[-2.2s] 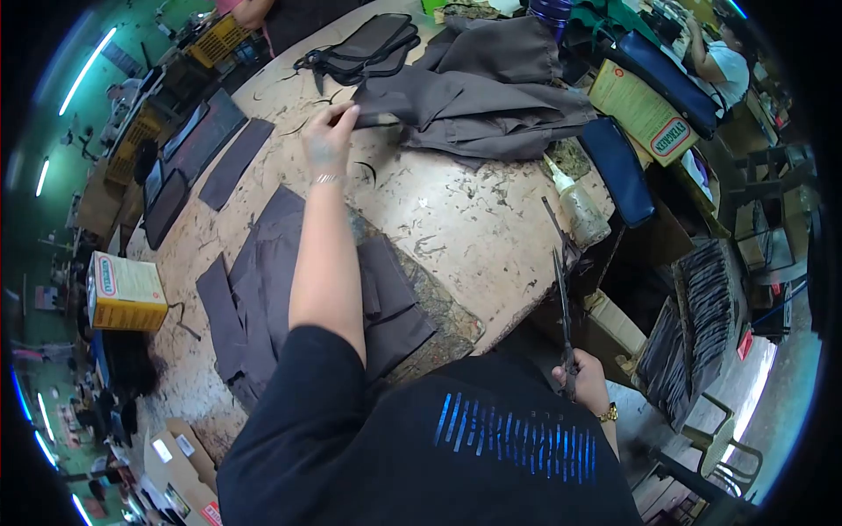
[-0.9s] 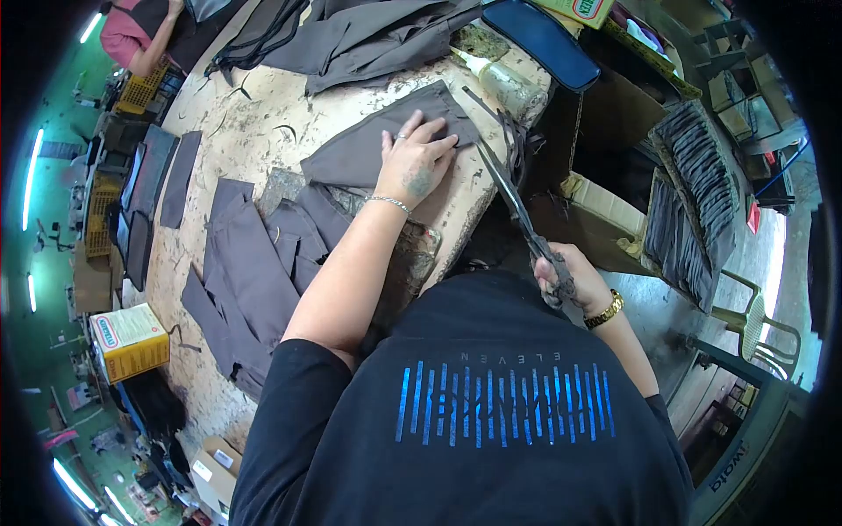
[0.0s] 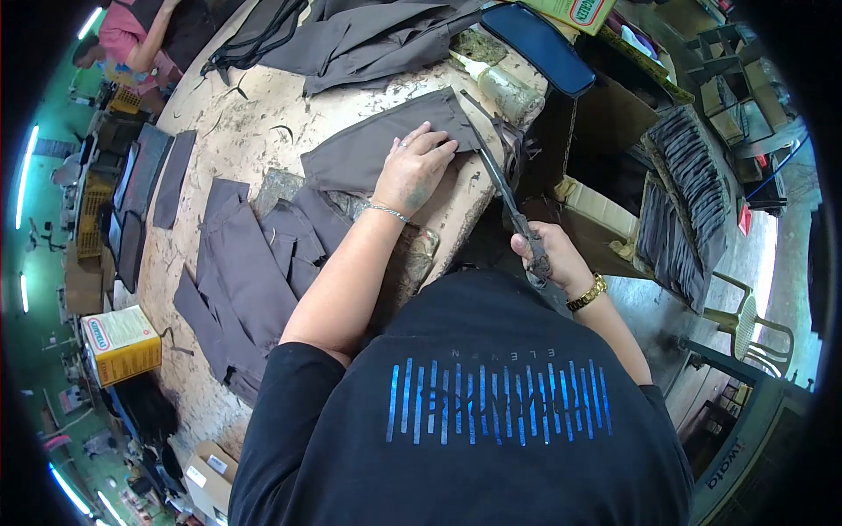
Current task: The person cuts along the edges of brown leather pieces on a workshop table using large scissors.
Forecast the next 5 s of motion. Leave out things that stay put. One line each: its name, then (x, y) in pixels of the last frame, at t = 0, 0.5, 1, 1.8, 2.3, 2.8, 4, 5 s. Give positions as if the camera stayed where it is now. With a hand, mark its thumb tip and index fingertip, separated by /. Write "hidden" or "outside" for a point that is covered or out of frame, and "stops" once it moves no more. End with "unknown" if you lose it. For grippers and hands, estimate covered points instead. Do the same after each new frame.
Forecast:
large metal scissors: (517, 217) (513, 214) (509, 208) (506, 198) (505, 195) (508, 196) (529, 238) (511, 227)
brown leather piece: (375, 145) (378, 146) (380, 144) (390, 151) (394, 151) (342, 130) (365, 168) (374, 159)
left hand: (446, 158)/(454, 145) (449, 163)/(456, 149) (446, 160)/(455, 147) (453, 176)/(462, 163) (454, 181)/(463, 168) (293, 151)/(285, 139) (437, 162)/(431, 141) (443, 168)/(445, 160)
right hand: (507, 237)/(526, 256) (504, 231)/(524, 252) (497, 230)/(521, 251) (497, 215)/(514, 238) (490, 214)/(507, 233) (511, 217)/(515, 238) (547, 274)/(545, 284) (507, 248)/(520, 267)

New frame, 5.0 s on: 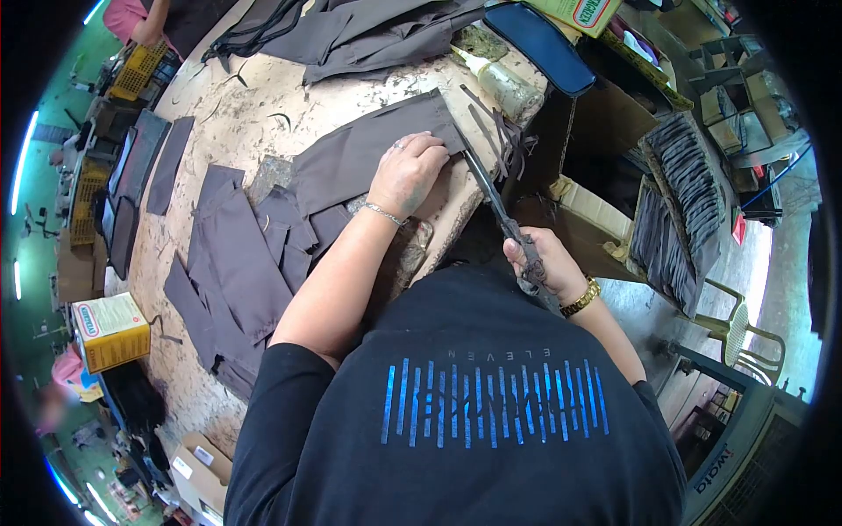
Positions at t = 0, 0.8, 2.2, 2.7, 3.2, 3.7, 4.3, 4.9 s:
large metal scissors: (507, 221) (494, 210) (488, 189) (516, 208) (518, 209) (517, 206) (519, 213) (507, 226)
brown leather piece: (371, 150) (370, 152) (378, 148) (394, 150) (205, 213) (205, 262) stops
brown leather piece: hidden hidden hidden (286, 39) (286, 39) (283, 38) (228, 71) (385, 143)
left hand: (440, 160)/(442, 153) (445, 163)/(445, 156) (447, 168)/(446, 162) (408, 119)/(401, 102) (181, 221)/(177, 238) (316, 58)/(305, 50) (204, 84)/(202, 81) (399, 81)/(383, 54)
right hand: (502, 242)/(514, 261) (484, 230)/(504, 251) (472, 199)/(487, 221) (514, 231)/(518, 251) (513, 247)/(530, 255) (508, 252)/(533, 254) (508, 255)/(536, 254) (501, 266)/(530, 275)

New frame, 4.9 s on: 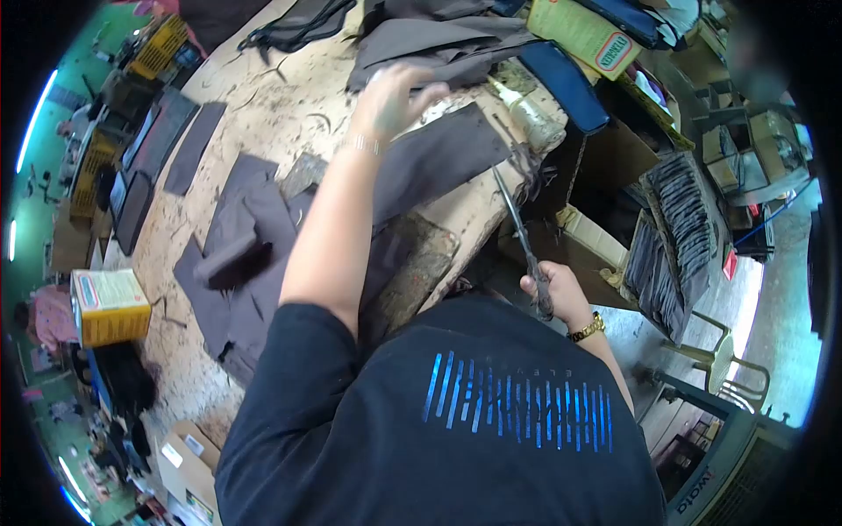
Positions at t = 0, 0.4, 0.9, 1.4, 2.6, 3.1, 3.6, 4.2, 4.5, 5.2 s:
large metal scissors: (525, 245) (551, 235) (530, 249) (531, 249) (521, 232) (521, 232) (518, 228) (520, 223) (524, 231) (531, 243)
brown leather piece: (428, 158) (416, 159) (412, 158) (414, 159) (424, 164) (426, 165) (427, 167) (429, 170) (476, 116) (412, 168)
left hand: (449, 104)/(436, 76) (441, 185)/(452, 157) (463, 175)/(476, 165) (469, 174)/(477, 164) (475, 186)/(485, 178) (477, 191)/(487, 183) unknown
right hand: (518, 279)/(540, 290) (555, 267)/(551, 277) (531, 272)/(534, 290) (533, 278)/(537, 293) (512, 246)/(519, 270) (510, 244)/(519, 269) (506, 241)/(516, 266) (506, 236)/(516, 258) (517, 251)/(522, 271) (533, 271)/(533, 285)

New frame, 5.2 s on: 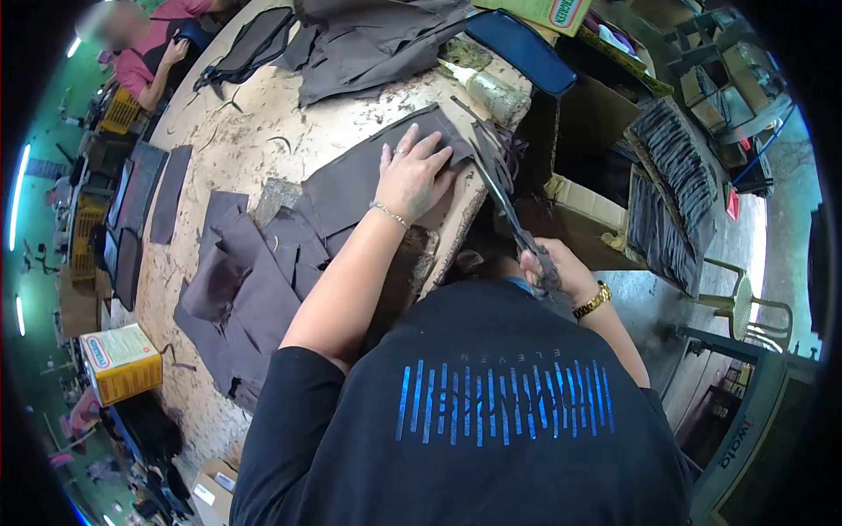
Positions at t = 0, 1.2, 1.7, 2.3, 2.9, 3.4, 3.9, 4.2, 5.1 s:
large metal scissors: (514, 224) (503, 225) (500, 217) (499, 210) (499, 209) (498, 202) (502, 207) (502, 208) (505, 217)
brown leather piece: (375, 171) (381, 172) (384, 169) (389, 172) (391, 176) (393, 177) (317, 156) (245, 252) (226, 181)
left hand: (444, 180)/(448, 150) (447, 179)/(459, 161) (448, 185)/(463, 166) (451, 191)/(467, 172) (454, 192)/(468, 175) (454, 195)/(468, 180) (241, 184)/(230, 181) (194, 290)/(172, 292) (294, 66)/(292, 46)
right hand: (521, 253)/(526, 268) (501, 256)/(515, 271) (497, 240)/(507, 260) (493, 229)/(505, 248) (492, 229)/(503, 245) (487, 219)/(504, 240) (492, 231)/(506, 246) (491, 234)/(514, 245) (495, 258)/(524, 256)

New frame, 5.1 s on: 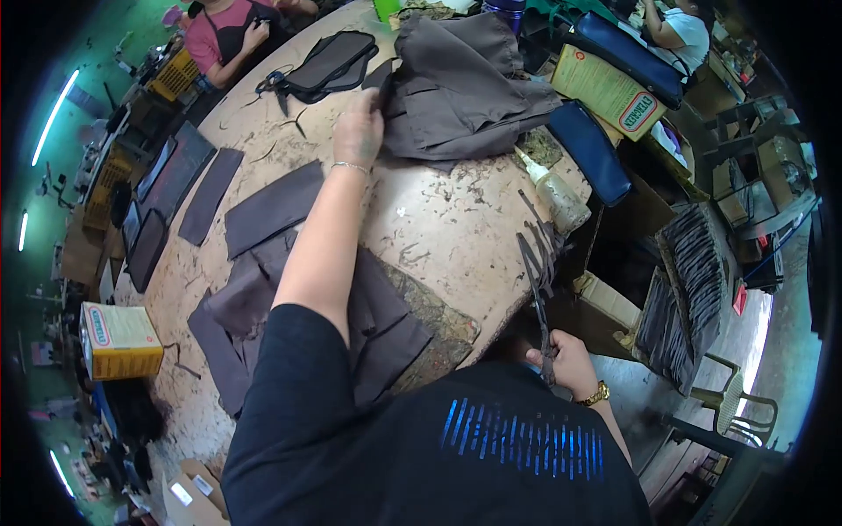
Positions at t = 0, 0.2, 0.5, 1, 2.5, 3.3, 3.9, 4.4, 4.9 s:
large metal scissors: (542, 320) (543, 324) (551, 336) (548, 358) (531, 326) (532, 326) (531, 327) (531, 319) (530, 308)
brown leather piece: (379, 82) (403, 165) (447, 304) (429, 269) stops
left hand: (376, 114)/(379, 92) (395, 216)/(412, 198) (406, 344)/(409, 315) (488, 288)/(487, 259) (492, 283)/(501, 272) unknown
right hand: (526, 355)/(550, 356) (528, 354)/(550, 354) (539, 369)/(555, 373) (551, 396)/(553, 397) (525, 349)/(531, 363) (534, 351)/(530, 361) (522, 351)/(531, 363) (527, 337)/(525, 352) (525, 321)/(525, 338)

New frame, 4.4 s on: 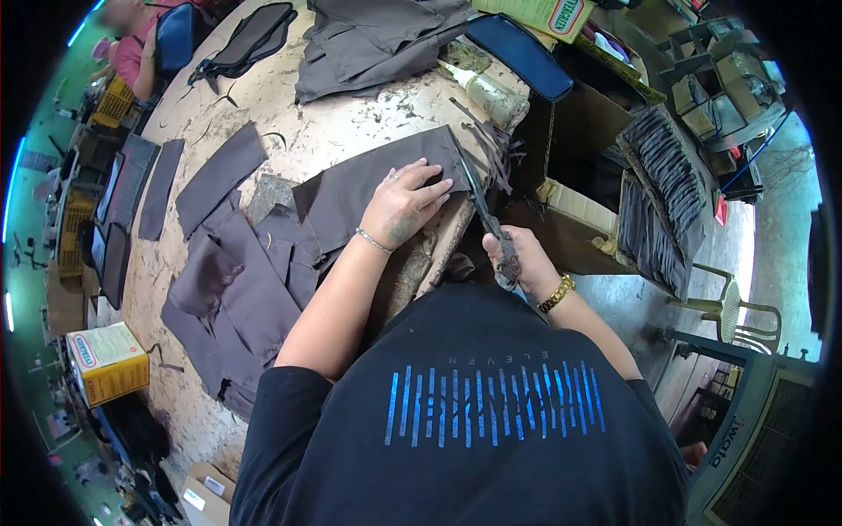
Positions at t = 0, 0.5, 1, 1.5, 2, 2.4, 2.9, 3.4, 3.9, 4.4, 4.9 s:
large metal scissors: (487, 217) (483, 205) (501, 211) (503, 217) (507, 240) (508, 242) (508, 243) (496, 227) (496, 227) (491, 224) (484, 216)
brown leather piece: (371, 186) (372, 187) (378, 104) (351, 185) (359, 169) (358, 168) (365, 164) (368, 163) stops
right hand: (485, 234)/(491, 256) (480, 218)/(487, 241) (499, 227)/(505, 248) (490, 244)/(515, 253) (515, 275)/(529, 288) (522, 277)/(529, 291) (523, 273)/(526, 290) (501, 251)/(508, 268) (497, 251)/(502, 270) (489, 242)/(499, 262) (480, 236)/(492, 255)

